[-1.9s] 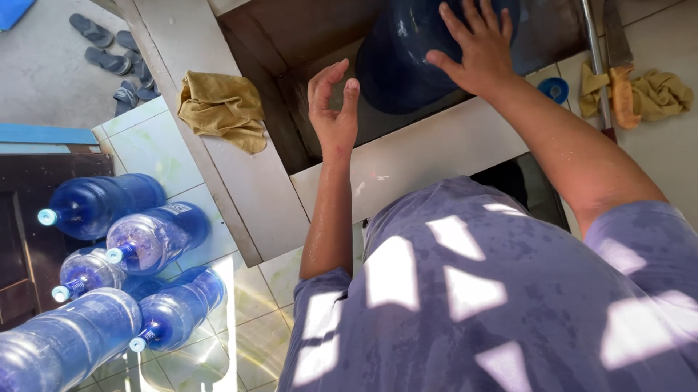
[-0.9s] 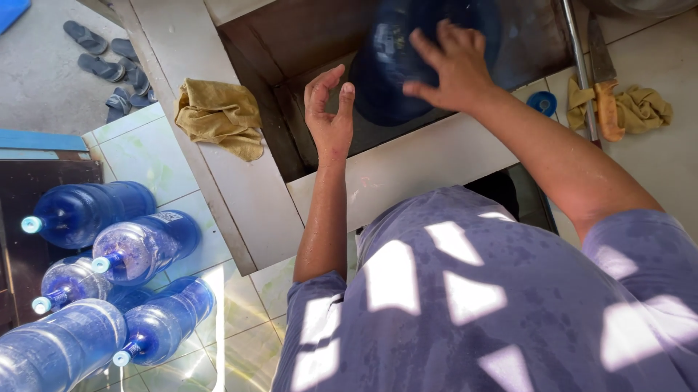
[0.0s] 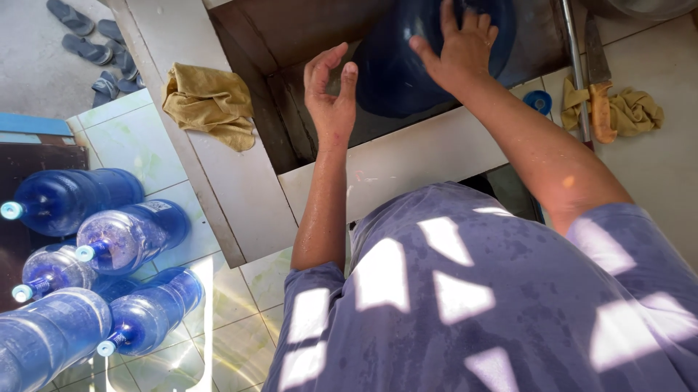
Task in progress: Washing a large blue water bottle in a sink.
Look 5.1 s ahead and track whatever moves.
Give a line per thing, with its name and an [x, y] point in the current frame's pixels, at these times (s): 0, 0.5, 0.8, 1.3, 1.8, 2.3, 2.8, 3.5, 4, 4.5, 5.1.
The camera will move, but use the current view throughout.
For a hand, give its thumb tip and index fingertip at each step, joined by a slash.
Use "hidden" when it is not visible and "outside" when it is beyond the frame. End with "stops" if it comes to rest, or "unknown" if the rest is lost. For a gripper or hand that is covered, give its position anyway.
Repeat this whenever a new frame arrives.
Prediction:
large blue water bottle: [432, 50] [437, 51] [417, 52] [413, 57] [416, 51] [432, 54] [441, 47] [434, 49] [436, 50] [427, 53] [419, 57]
right hand: [414, 50]/[441, 10] [419, 61]/[458, 12] [408, 87]/[411, 41] [407, 81]/[407, 38] [401, 81]/[405, 31] [427, 57]/[447, 13] [439, 38]/outside [414, 65]/[434, 14] [416, 51]/[444, 7] [407, 68]/[438, 16] [409, 79]/[419, 29]

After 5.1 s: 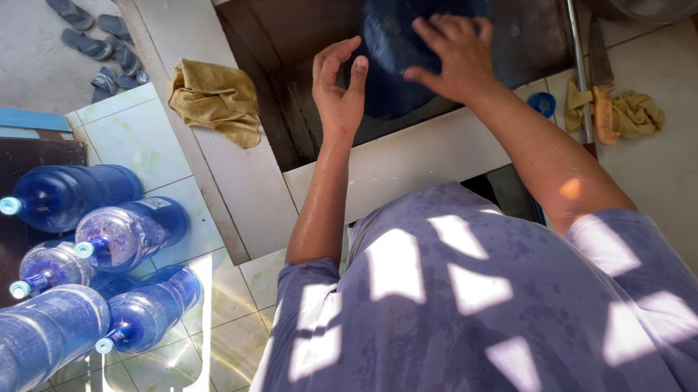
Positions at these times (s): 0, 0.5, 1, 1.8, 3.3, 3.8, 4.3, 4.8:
large blue water bottle: [422, 50] [444, 45] [451, 34] [425, 35] [457, 46] [454, 52] [432, 48] [433, 40]
left hand: [363, 58]/[357, 42] [364, 56]/[357, 40] [363, 54]/[358, 39] [345, 57]/[339, 43] [389, 37]/[384, 22] [397, 36]/[393, 21] [408, 40]/[405, 24] [399, 40]/[397, 24]
right hand: [411, 72]/[423, 22] [459, 21]/outside [491, 16]/outside [431, 54]/[441, 21] [445, 37]/outside [460, 48]/[474, 15] [417, 86]/[430, 33] [417, 78]/[438, 20]

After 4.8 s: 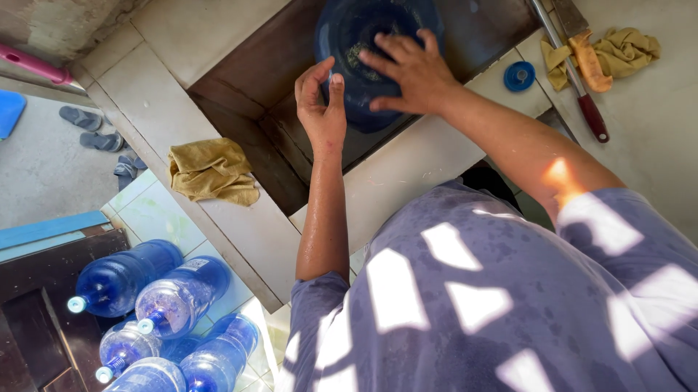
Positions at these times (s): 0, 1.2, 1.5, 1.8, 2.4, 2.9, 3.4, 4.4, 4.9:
large blue water bottle: [377, 57] [402, 55] [400, 57] [392, 55] [409, 48] [399, 53] [397, 56] [391, 61] [397, 58]
left hand: [336, 75]/[331, 61] [345, 79]/[338, 66] [344, 79]/[336, 64] [340, 80]/[334, 67] [337, 80]/[329, 67] [337, 80]/[329, 66] [342, 74]/[335, 60] [360, 79]/[350, 51] [360, 82]/[354, 54]
right hand: [374, 96]/[375, 37] [398, 61]/[408, 8] [392, 63]/[403, 8] [390, 78]/[389, 24] [394, 72]/[404, 14] [395, 72]/[397, 15] unknown

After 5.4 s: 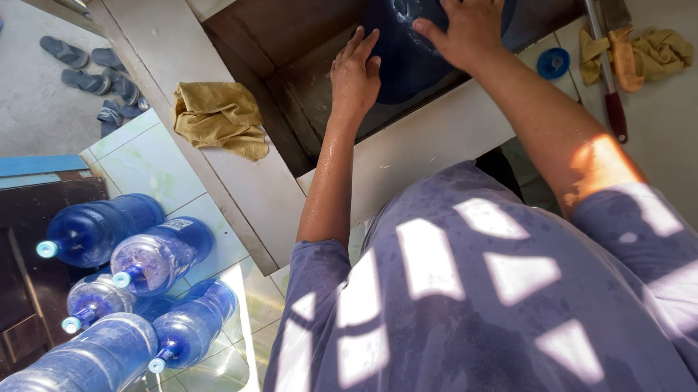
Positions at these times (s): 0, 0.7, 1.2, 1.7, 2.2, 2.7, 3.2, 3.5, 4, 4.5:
large blue water bottle: [431, 39] [420, 40] [420, 35] [423, 31] [422, 40] [406, 47] [427, 35] [416, 40] [424, 47] [433, 46]
left hand: [375, 60]/[375, 30] [377, 64]/[381, 32] [384, 65]/[393, 40] [384, 66]/[392, 42] [381, 69]/[391, 43] [373, 55]/[353, 23] [384, 59]/[367, 27] [378, 50]/[372, 20] [374, 49]/[371, 20] [376, 50]/[379, 22]
right hand: [412, 32]/outside [402, 47]/outside [401, 46]/outside [398, 48]/outside [419, 57]/outside [401, 57]/[406, 14] [434, 42]/[435, 5] [426, 47]/[428, 11] [418, 62]/[427, 11] unknown

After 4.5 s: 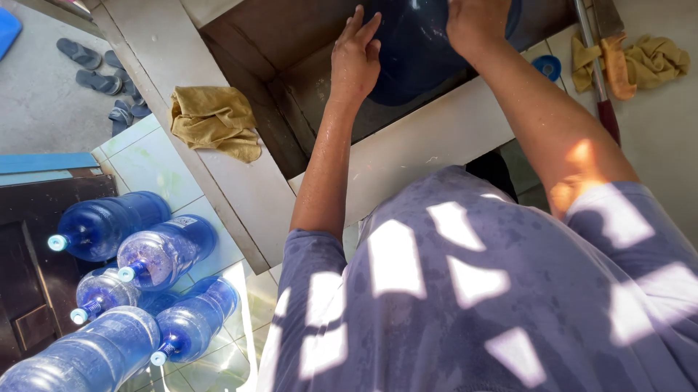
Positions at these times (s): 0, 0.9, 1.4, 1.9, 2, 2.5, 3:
large blue water bottle: [434, 41] [417, 36] [423, 40] [425, 34] [437, 37] [421, 29] [422, 34]
left hand: [375, 46]/[378, 17] [370, 48]/[368, 15] [377, 46]/[382, 19] [371, 45]/[372, 13] [372, 45]/[374, 15] [374, 40]/[377, 8] [387, 39]/[391, 9]

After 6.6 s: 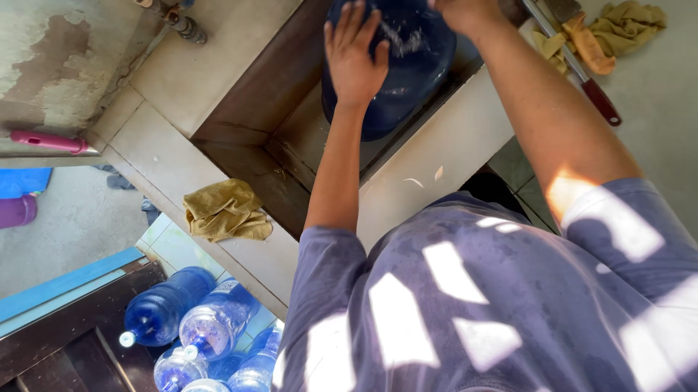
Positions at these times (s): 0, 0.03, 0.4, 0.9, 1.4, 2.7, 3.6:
large blue water bottle: [390, 59] [387, 62] [351, 90] [358, 33] outside outside outside
left hand: [380, 43]/[372, 20] [373, 48]/[361, 18] [280, 113]/[284, 90] [245, 15]/outside outside outside [479, 41]/outside
right hand: [424, 14]/outside [424, 14]/outside [392, 38]/[388, 38] outside outside outside [585, 40]/[596, 3]

